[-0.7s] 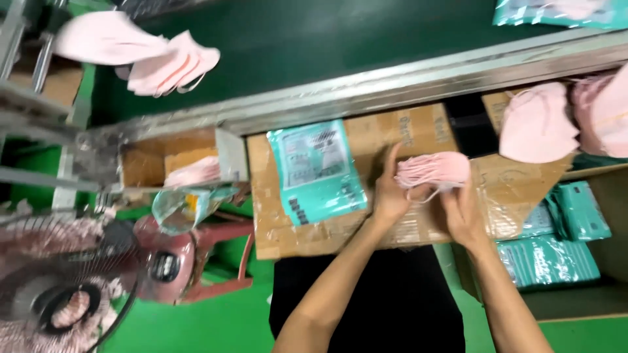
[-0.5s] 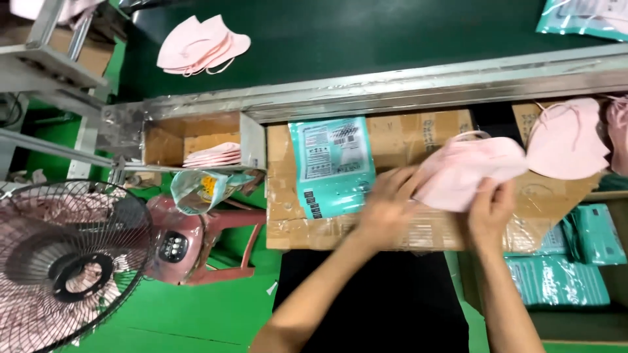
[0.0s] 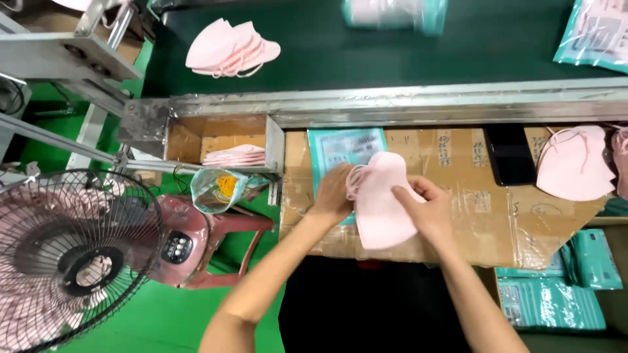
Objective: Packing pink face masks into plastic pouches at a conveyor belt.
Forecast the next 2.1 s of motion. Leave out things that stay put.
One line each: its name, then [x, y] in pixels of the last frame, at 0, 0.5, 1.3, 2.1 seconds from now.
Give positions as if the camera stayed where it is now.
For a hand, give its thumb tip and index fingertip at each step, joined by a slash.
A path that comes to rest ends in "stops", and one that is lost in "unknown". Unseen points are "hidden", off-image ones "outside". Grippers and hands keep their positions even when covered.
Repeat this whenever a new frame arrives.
stack of pink face masks: [384, 201] [397, 191] [417, 158] hidden
teal plastic pouch: [345, 167] [367, 149] [412, 157] [409, 206]
left hand: [357, 191]/[361, 179] [382, 192]/[379, 186] [427, 231]/[425, 213] [356, 219]/[358, 204]
right hand: [403, 189]/[402, 180] [404, 181]/[414, 170] [431, 197]/[424, 192] [454, 194]/[454, 185]

